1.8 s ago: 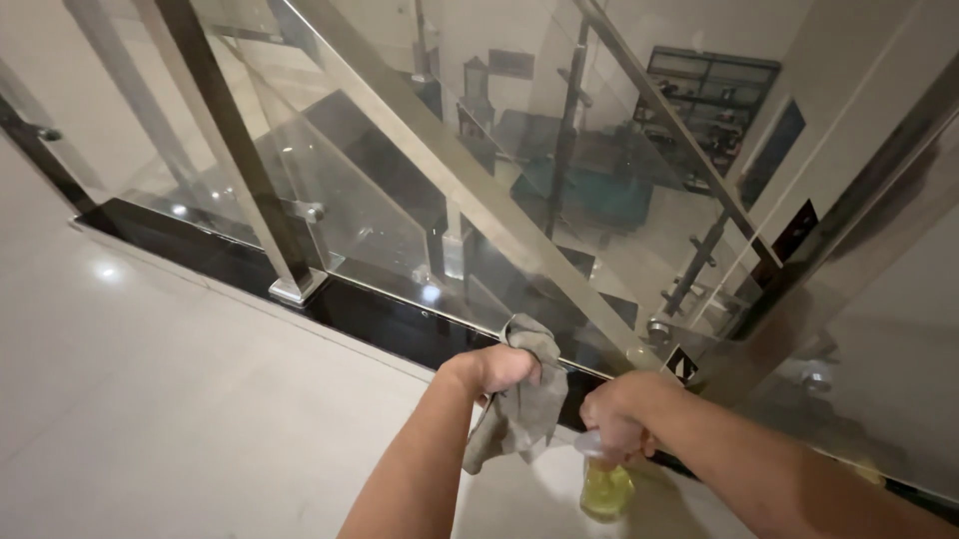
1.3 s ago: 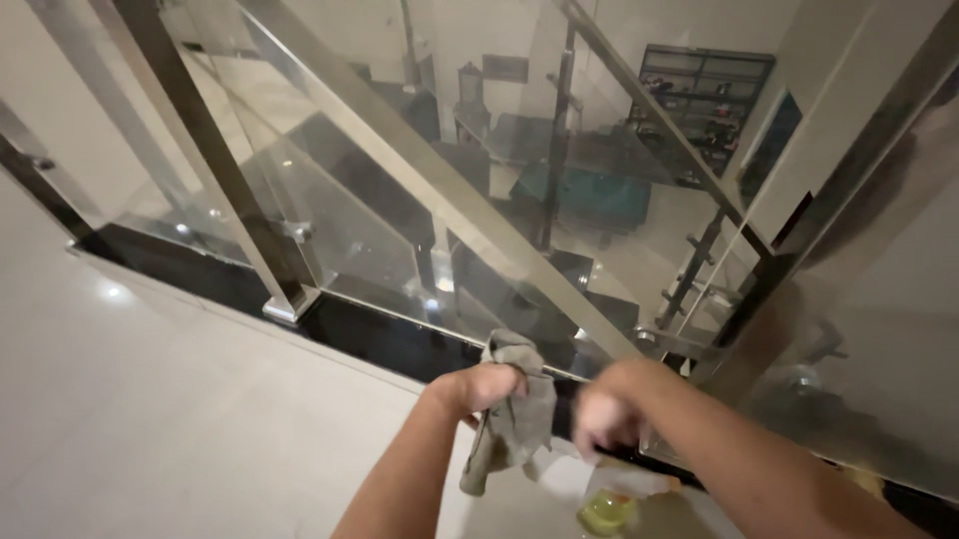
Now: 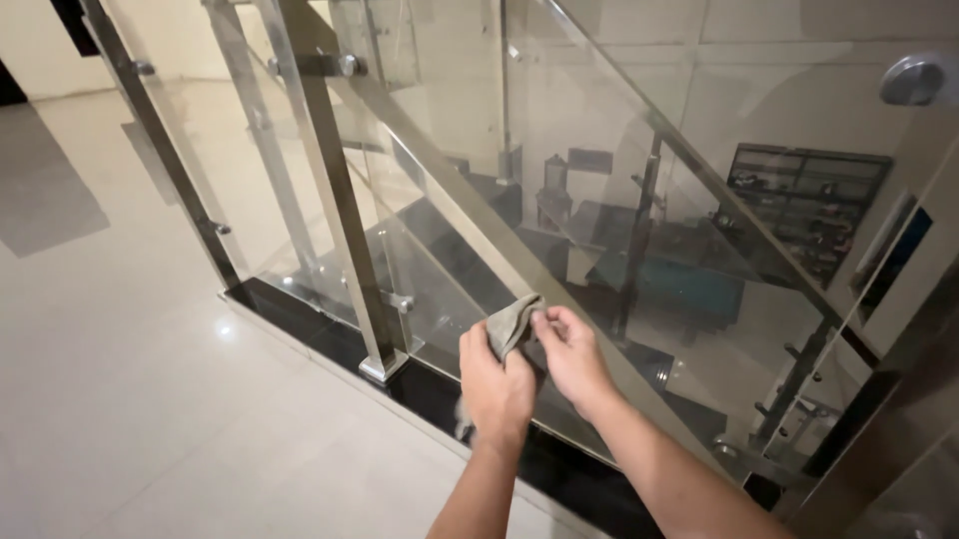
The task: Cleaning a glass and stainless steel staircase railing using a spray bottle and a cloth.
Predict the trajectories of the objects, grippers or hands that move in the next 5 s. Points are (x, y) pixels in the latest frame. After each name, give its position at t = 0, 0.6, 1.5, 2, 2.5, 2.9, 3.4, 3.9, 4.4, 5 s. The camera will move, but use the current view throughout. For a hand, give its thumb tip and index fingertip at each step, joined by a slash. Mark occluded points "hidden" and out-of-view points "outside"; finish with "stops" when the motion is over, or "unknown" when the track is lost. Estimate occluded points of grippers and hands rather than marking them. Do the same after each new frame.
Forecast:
grey cleaning cloth: (511, 332) (512, 380) (381, 337) (300, 222) (364, 73) (380, 74) (377, 73) (380, 75) (321, 91) (341, 172)
left hand: (509, 347)/(493, 317) (472, 337)/(483, 334) (346, 339)/(348, 341) (258, 211)/(259, 215) (345, 86)/(304, 58) (364, 94)/(311, 57) (367, 96)/(314, 74) (354, 105)/(322, 80) (306, 135)/(278, 120) (351, 188)/(358, 178)
right hand: (538, 315)/(533, 320) (524, 352)/(530, 343) (390, 318)/(405, 290) (330, 226)/(333, 179) (408, 137)/(375, 47) (412, 132)/(379, 39) (411, 135)/(375, 41) (400, 155)/(370, 47) (322, 152)/(314, 72) (300, 219)/(341, 146)

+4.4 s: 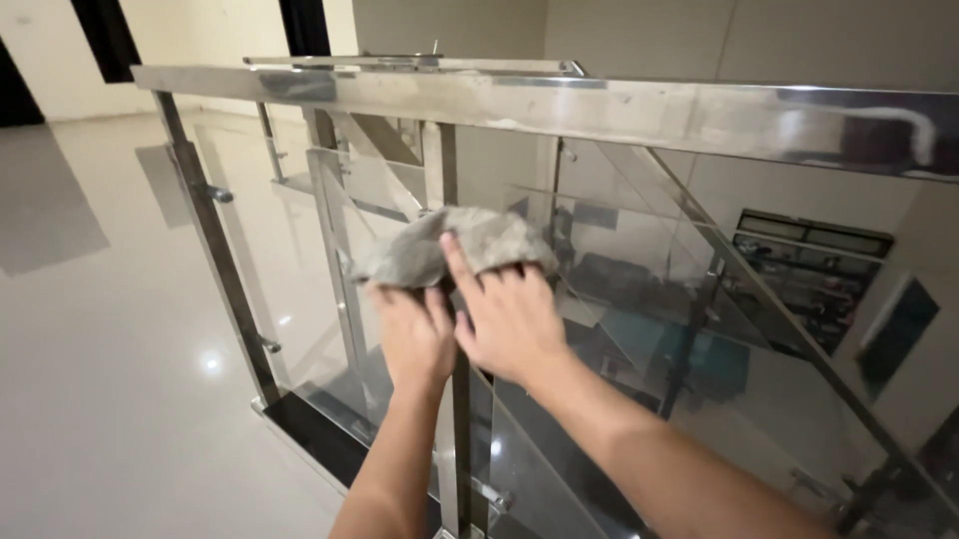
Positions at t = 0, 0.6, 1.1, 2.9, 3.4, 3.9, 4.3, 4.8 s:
grey cleaning cloth: (457, 249) (473, 328) (461, 378) hidden (449, 530) (455, 514) (456, 495) (433, 440)
left hand: (438, 290)/(403, 269) (474, 338)/(473, 319) (478, 378)/(468, 360) unknown
right hand: (462, 317)/(456, 234) (447, 396)/(487, 315) (443, 439)/(482, 359) unknown

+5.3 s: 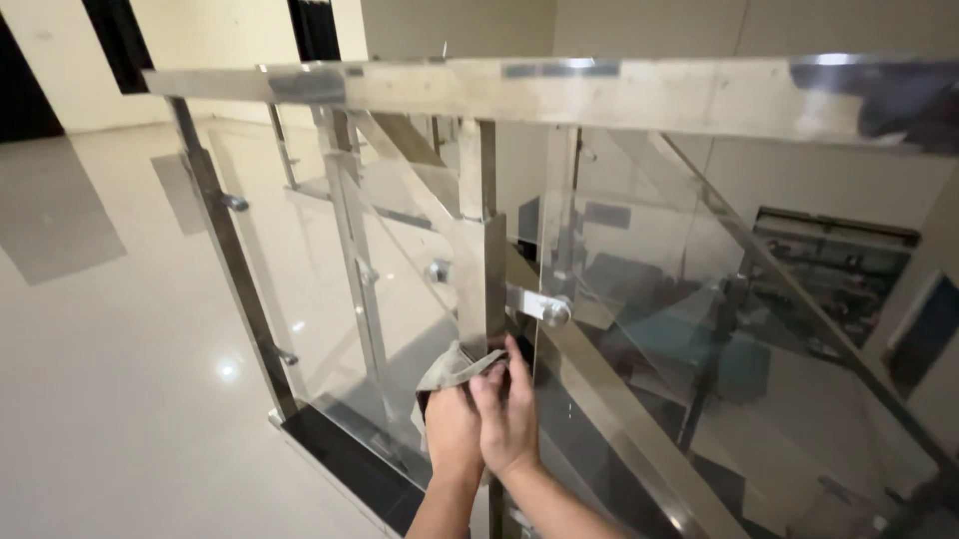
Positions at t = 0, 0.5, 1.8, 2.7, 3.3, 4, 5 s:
grey cleaning cloth: (454, 373) (433, 312) (413, 174) (606, 157) (767, 159) outside outside
left hand: (497, 368)/(483, 361) (472, 319)/(454, 308) (443, 165)/(442, 190) (643, 182)/(616, 118) (806, 209)/(787, 107) outside outside
right hand: (477, 380)/(506, 338) (443, 377)/(480, 309) (427, 223)/(469, 152) (593, 204)/(696, 86) (797, 205)/(932, 97) outside outside

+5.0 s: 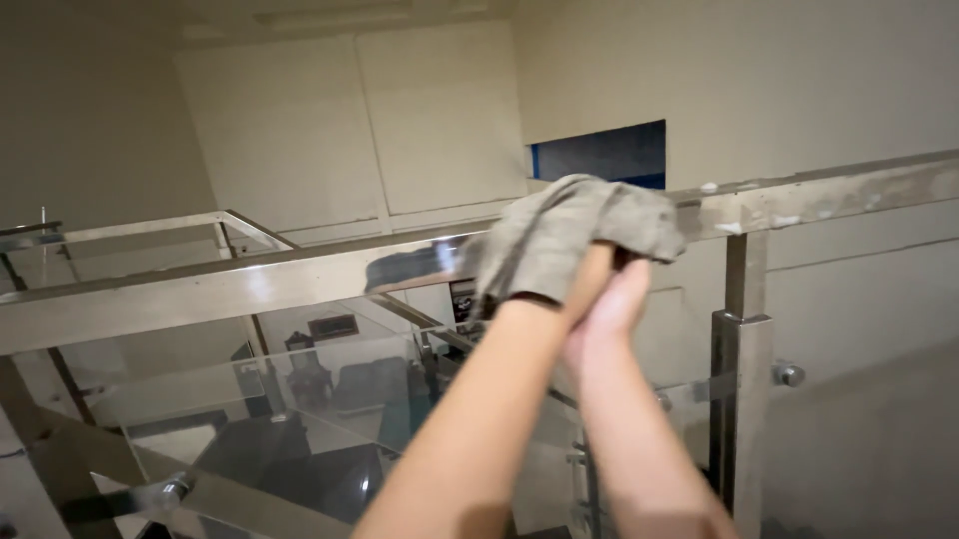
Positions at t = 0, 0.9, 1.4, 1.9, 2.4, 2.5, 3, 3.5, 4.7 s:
grey cleaning cloth: (569, 237) (374, 279) (369, 273) (329, 270) (218, 293) (178, 304) (17, 363) (102, 325) (585, 240)
left hand: (621, 250)/(611, 223) (400, 216)/(413, 235) (348, 203)/(338, 204) (392, 208)/(360, 240) (269, 225)/(246, 252) (226, 231)/(207, 253) (37, 255)/(40, 269) (168, 249)/(167, 275) (699, 163)/(656, 206)
right hand: (640, 241)/(592, 211) (479, 234)/(426, 217) (461, 215)/(419, 216) (468, 244)/(424, 214) (334, 271)/(299, 243) (289, 279)/(277, 252) (83, 304)/(61, 317) (250, 282)/(211, 293) (736, 207)/(662, 210)

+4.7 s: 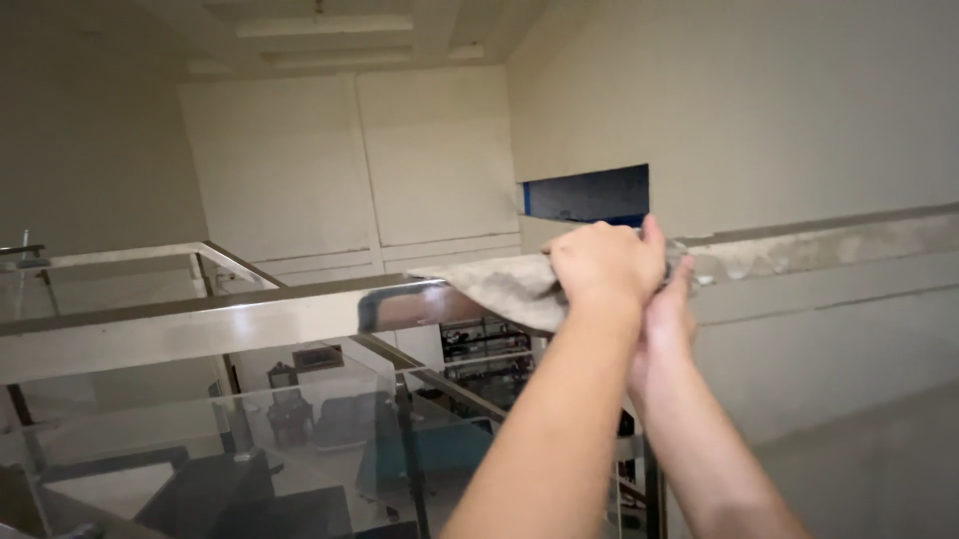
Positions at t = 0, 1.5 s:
grey cleaning cloth: (551, 287) (148, 352)
left hand: (654, 219)/(617, 257) (189, 278)/(185, 288)
right hand: (690, 259)/(624, 259) (233, 316)/(207, 315)

